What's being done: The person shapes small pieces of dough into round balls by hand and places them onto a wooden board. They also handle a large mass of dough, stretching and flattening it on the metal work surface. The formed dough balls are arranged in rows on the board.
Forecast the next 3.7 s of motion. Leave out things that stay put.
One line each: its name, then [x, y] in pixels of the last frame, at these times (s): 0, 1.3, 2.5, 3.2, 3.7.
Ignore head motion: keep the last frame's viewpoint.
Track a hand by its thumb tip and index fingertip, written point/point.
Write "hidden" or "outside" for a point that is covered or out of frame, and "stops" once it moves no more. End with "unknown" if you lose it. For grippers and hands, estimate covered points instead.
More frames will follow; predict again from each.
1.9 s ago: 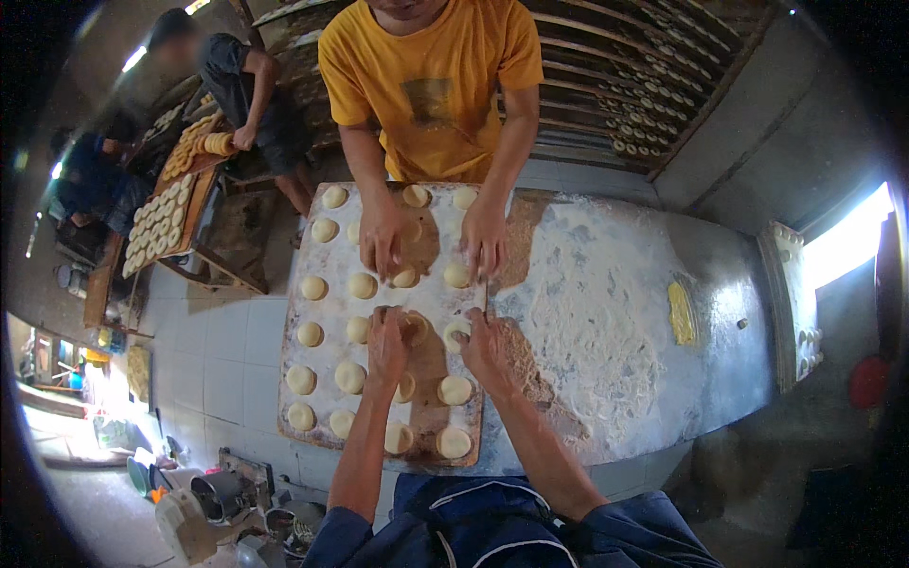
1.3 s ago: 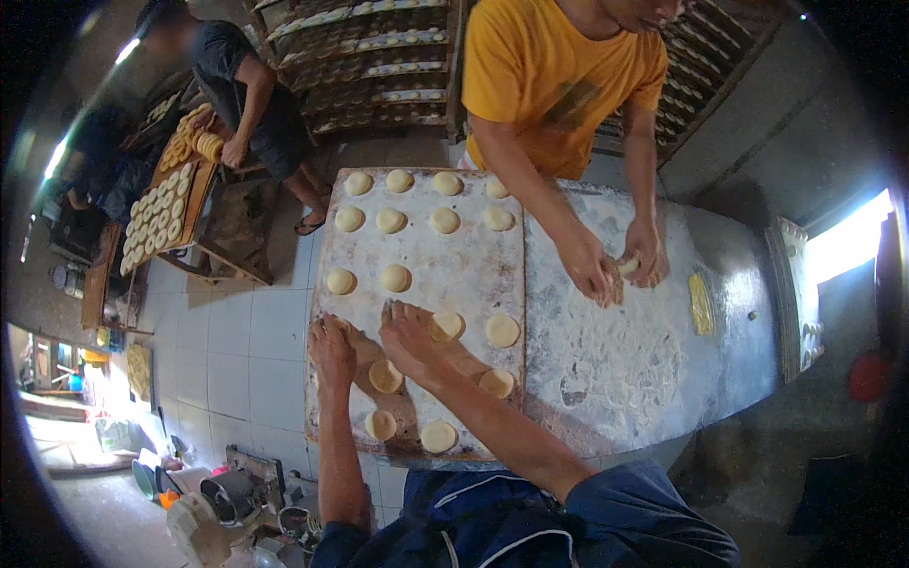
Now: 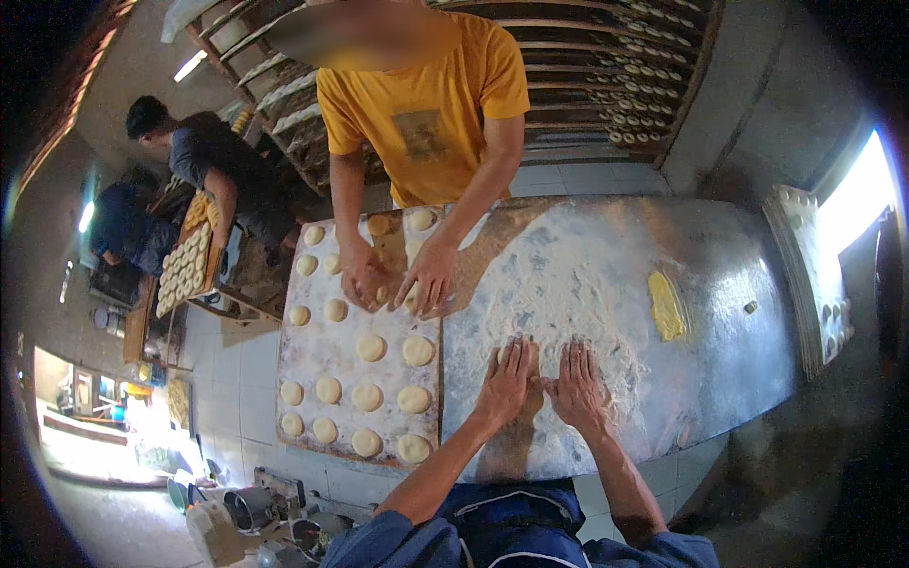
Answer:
left hand: [534, 378]/[525, 344] [313, 363]/[296, 336] [306, 355]/[282, 344] [293, 402]/[275, 395] [319, 376]/[307, 363]
right hand: [548, 380]/[568, 347] [354, 362]/[352, 328] [463, 421]/[470, 400] [431, 415]/[433, 393] [442, 415]/[444, 393]

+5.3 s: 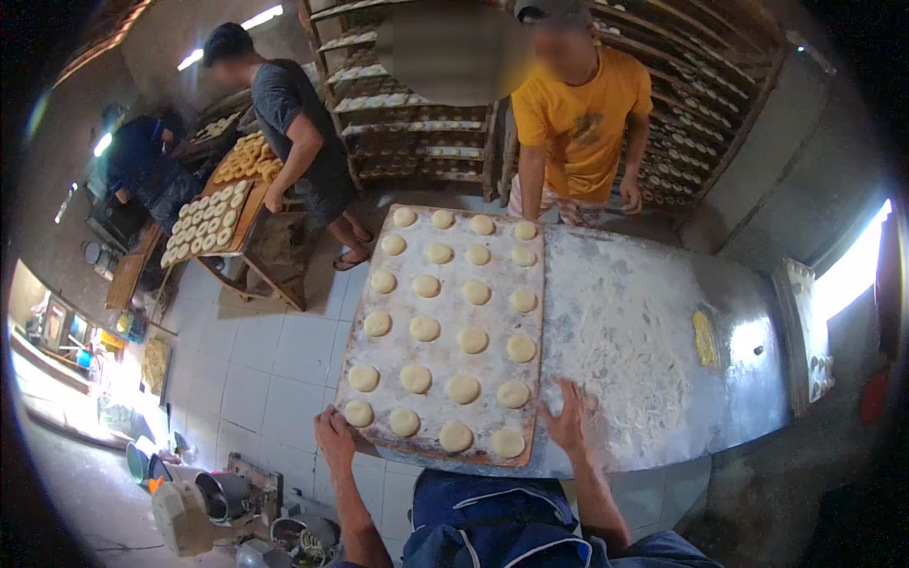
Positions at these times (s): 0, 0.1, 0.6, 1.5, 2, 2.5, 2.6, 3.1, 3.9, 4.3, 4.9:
brown wooden pressing board: hidden hidden hidden [429, 195] [429, 195] [429, 195] [394, 346] [381, 318] [394, 309] [417, 303] [424, 298]
left hand: [337, 418]/[330, 408] [332, 418]/[326, 408] [332, 412]/[328, 401] [344, 425]/[341, 414] [313, 404]/[319, 400] [337, 385]/[331, 375] [355, 393]/[337, 373] [401, 387]/[393, 351] [401, 376]/[383, 344] [381, 330]/[356, 309] [463, 327]/[466, 300]
right hand: [538, 399]/[553, 371] [544, 429]/[556, 403] [523, 460]/[538, 430] [527, 463]/[544, 434] [582, 430]/[603, 396] [564, 416]/[573, 383] [536, 419]/[538, 386] [448, 417]/[439, 378] [456, 388]/[474, 347] [465, 361]/[492, 325] [446, 318]/[446, 297]

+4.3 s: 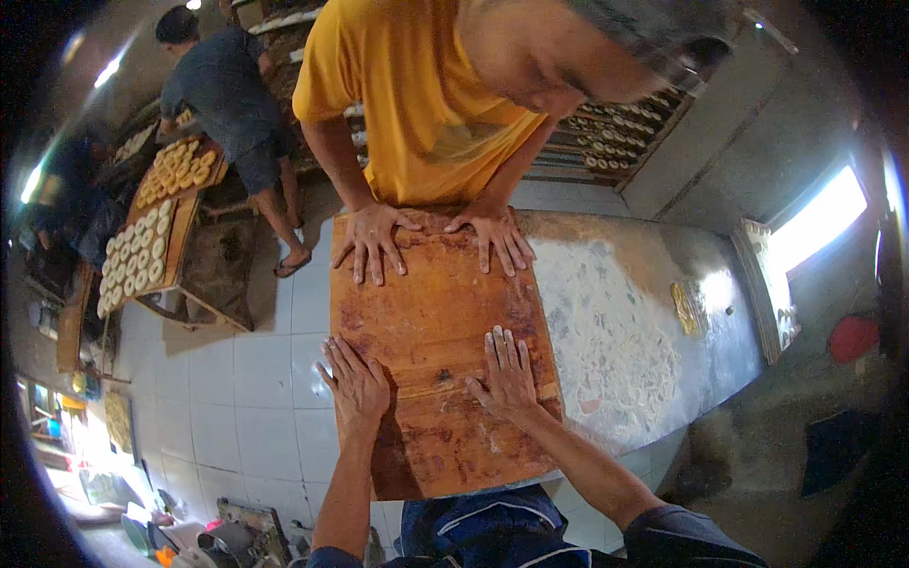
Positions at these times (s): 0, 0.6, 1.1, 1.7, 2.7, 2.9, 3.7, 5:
brown wooden pressing board: [440, 348] [437, 333] [455, 364] [712, 243] [712, 243] [712, 243] [712, 243] hidden
left hand: [372, 361]/[337, 341] [469, 348]/[466, 315] [390, 393]/[365, 361] [489, 430]/[480, 387] [538, 406]/[509, 390] [529, 398]/[503, 381] [377, 447]/[347, 447] [373, 422]/[350, 407]
right hand: [470, 379]/[493, 336] [443, 337]/[436, 311] [504, 381]/[517, 339] [458, 430]/[457, 396] [716, 391]/[722, 386] [706, 382]/[711, 376] [715, 383]/[722, 379] [712, 383]/[714, 380]

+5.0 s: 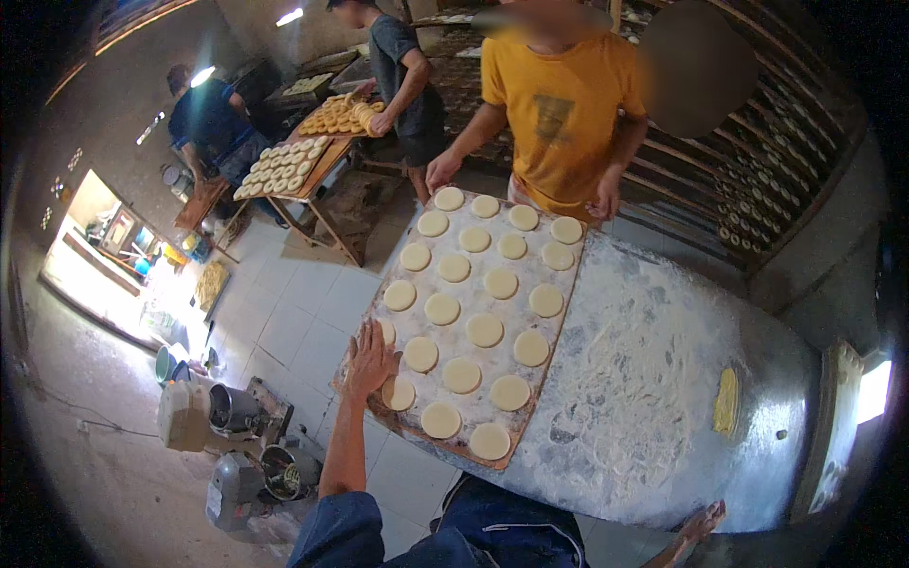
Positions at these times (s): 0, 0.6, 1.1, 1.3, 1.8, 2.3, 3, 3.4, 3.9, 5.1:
left hand: [379, 345]/[370, 325] [417, 445]/[403, 438] [432, 429]/[407, 424] [434, 431]/[407, 428] [450, 434]/[416, 433] [442, 433]/[410, 434] [439, 434]/[403, 432] [453, 431]/[411, 426] [460, 435]/[418, 422] [461, 425]/[428, 410]

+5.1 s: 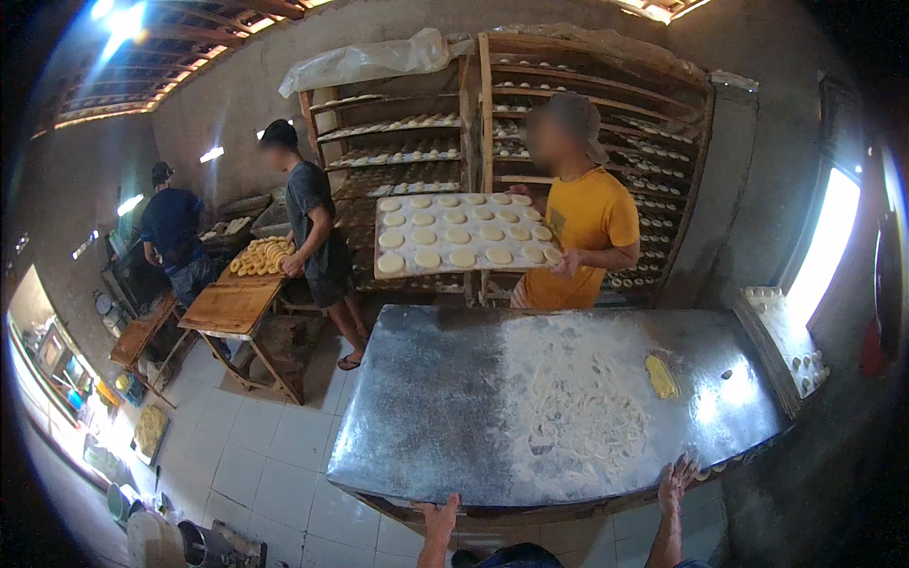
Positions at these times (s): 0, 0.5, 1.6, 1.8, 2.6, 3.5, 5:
small dough scrap: [726, 375] [726, 375] [726, 375] [726, 375] [726, 375] [726, 375] [621, 523]
left hand: [459, 495]/[423, 497] [465, 493]/[438, 495] [456, 493]/[421, 495] [466, 495]/[425, 497] [450, 494]/[415, 495] [651, 397]/[633, 387] [624, 499]/[627, 499]
right hand: [674, 468]/[690, 455] [677, 469]/[693, 456] [672, 466]/[689, 452] [677, 470]/[694, 457] [669, 471]/[678, 467] [628, 389]/[617, 374] [674, 395]/[664, 387]

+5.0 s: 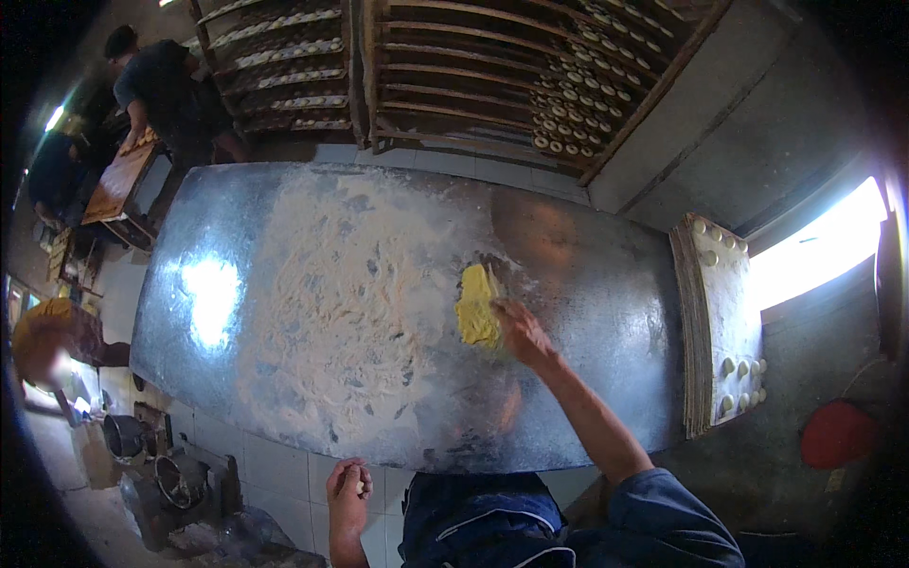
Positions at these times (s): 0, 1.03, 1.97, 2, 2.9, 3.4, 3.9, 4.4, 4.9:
small dough scrap: [358, 486] [525, 451] [502, 493] [500, 487] [466, 460] [510, 443] [547, 416] [541, 438] [558, 421]
left hand: [353, 464]/[361, 463] [522, 427]/[530, 431] [479, 471]/[488, 471] [478, 471]/[487, 471] [455, 444]/[463, 441] [489, 438]/[493, 438] [534, 428]/[522, 410] [525, 443]/[521, 436] [547, 434]/[530, 426]
right hand: [501, 324]/[490, 305] [590, 379]/[589, 358] [579, 333]/[600, 302] [569, 329]/[593, 297] [595, 271]/[613, 248] [589, 272]/[603, 255] [570, 278]/[589, 251] [554, 294]/[572, 264] [555, 289]/[578, 263]

